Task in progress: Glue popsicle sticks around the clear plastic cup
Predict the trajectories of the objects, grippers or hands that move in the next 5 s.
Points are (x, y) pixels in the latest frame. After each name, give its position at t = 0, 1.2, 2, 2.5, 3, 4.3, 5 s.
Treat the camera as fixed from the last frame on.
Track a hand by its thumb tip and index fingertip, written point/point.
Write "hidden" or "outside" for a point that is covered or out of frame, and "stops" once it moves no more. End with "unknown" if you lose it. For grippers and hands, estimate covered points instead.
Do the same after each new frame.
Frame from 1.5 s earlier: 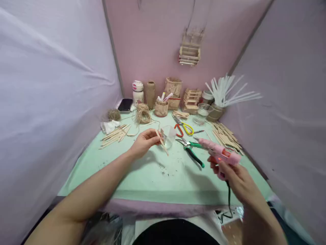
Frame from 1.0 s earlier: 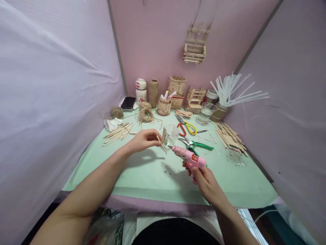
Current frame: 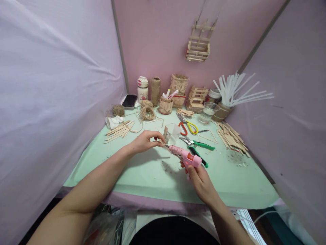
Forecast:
pink hot glue gun: (187, 157) (188, 157) (192, 157) (191, 157) (190, 157) (228, 174) (228, 174)
wooden popsicle stick: (166, 147) (166, 146) (165, 143) (164, 142) (165, 142) (164, 135) (168, 138)
left hand: (163, 144)/(165, 143) (164, 143)/(164, 143) (163, 140)/(163, 139) (162, 140)/(163, 139) (162, 140)/(163, 139) (164, 142)/(169, 125) (165, 134)/(168, 132)
right hand: (188, 162)/(180, 161) (189, 163)/(179, 160) (191, 161)/(182, 159) (191, 161)/(182, 160) (191, 161)/(183, 160) (164, 139)/(167, 140) (173, 135)/(174, 138)

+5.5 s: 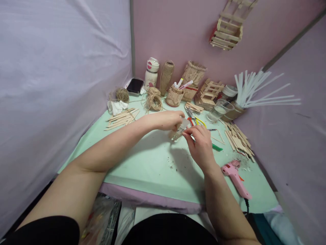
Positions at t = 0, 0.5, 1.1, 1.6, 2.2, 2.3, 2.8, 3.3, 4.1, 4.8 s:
right hand: (184, 133)/(184, 135) (182, 132)/(183, 134) (182, 129)/(183, 132) (182, 126)/(183, 131) (181, 126)/(183, 130) (181, 127)/(183, 129) (176, 136)/(181, 126) (175, 136)/(180, 126) (182, 137)/(181, 126) (176, 137)/(184, 122)

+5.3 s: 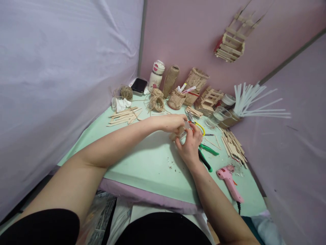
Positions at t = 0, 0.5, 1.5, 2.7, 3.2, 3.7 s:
clear plastic cup with sticks on its side: (180, 134) (180, 133) (180, 129) (180, 132) (189, 126) (188, 126)
right hand: (178, 136)/(182, 129) (180, 135)/(182, 131) (182, 136)/(193, 122) (183, 135)/(189, 126) (193, 130)/(196, 127) (188, 131)/(199, 124)

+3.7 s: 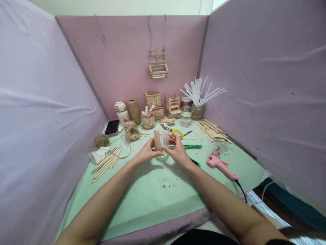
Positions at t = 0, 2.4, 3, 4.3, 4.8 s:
clear plastic cup with sticks on its side: (161, 142) (157, 151) stops
wooden popsicle stick: hidden hidden (193, 134) (145, 163) (143, 164)
left hand: (165, 154)/(161, 139) (162, 160)/(155, 143) (145, 151)/(145, 147) (147, 163)/(146, 161) (142, 162)/(142, 159)
right hand: (162, 146)/(170, 134) (202, 135)/(204, 132) (195, 139)/(195, 142) (217, 167)/(226, 166) (216, 163)/(227, 167)

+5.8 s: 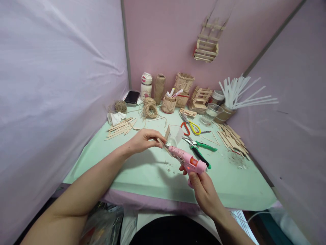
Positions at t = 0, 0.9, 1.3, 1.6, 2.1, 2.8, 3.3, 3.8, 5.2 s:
pink hot glue gun: (190, 161) (190, 161) (190, 161) (190, 161) (190, 161) (193, 161) (193, 161) (224, 162) (240, 180)
wooden popsicle stick: (165, 146) (165, 147) (165, 148) (164, 146) (165, 145) (164, 142) (164, 141) (161, 138) (163, 137)
left hand: (164, 146)/(166, 143) (164, 147)/(167, 144) (164, 147)/(167, 144) (163, 145)/(166, 142) (163, 144)/(165, 140) (162, 140)/(163, 136) (161, 139)/(162, 136) (161, 136)/(160, 130) (163, 137)/(165, 134)
right hand: (190, 169)/(179, 161) (190, 169)/(180, 162) (190, 169)/(180, 162) (191, 170)/(181, 162) (191, 170)/(181, 163) (193, 169)/(184, 165) (193, 168)/(185, 166) (222, 169)/(223, 172) (182, 142)/(184, 134)

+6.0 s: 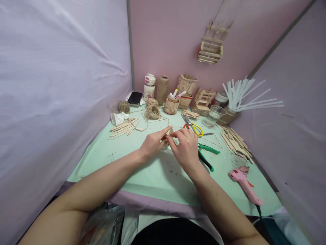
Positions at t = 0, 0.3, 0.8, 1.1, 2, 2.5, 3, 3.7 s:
wooden popsicle stick: (168, 135) (169, 140) (170, 142) stops
left hand: (167, 139)/(172, 127) (164, 139)/(175, 123) (170, 134)/(170, 136) (170, 135)/(174, 137) (170, 135)/(172, 138) (172, 137)/(173, 139) stops
right hand: (169, 135)/(171, 137) (172, 135)/(173, 139) (174, 136)/(176, 140) (175, 135)/(178, 139) (176, 135)/(178, 139) (175, 135)/(178, 139) (171, 143)/(179, 129) (171, 143)/(176, 131)

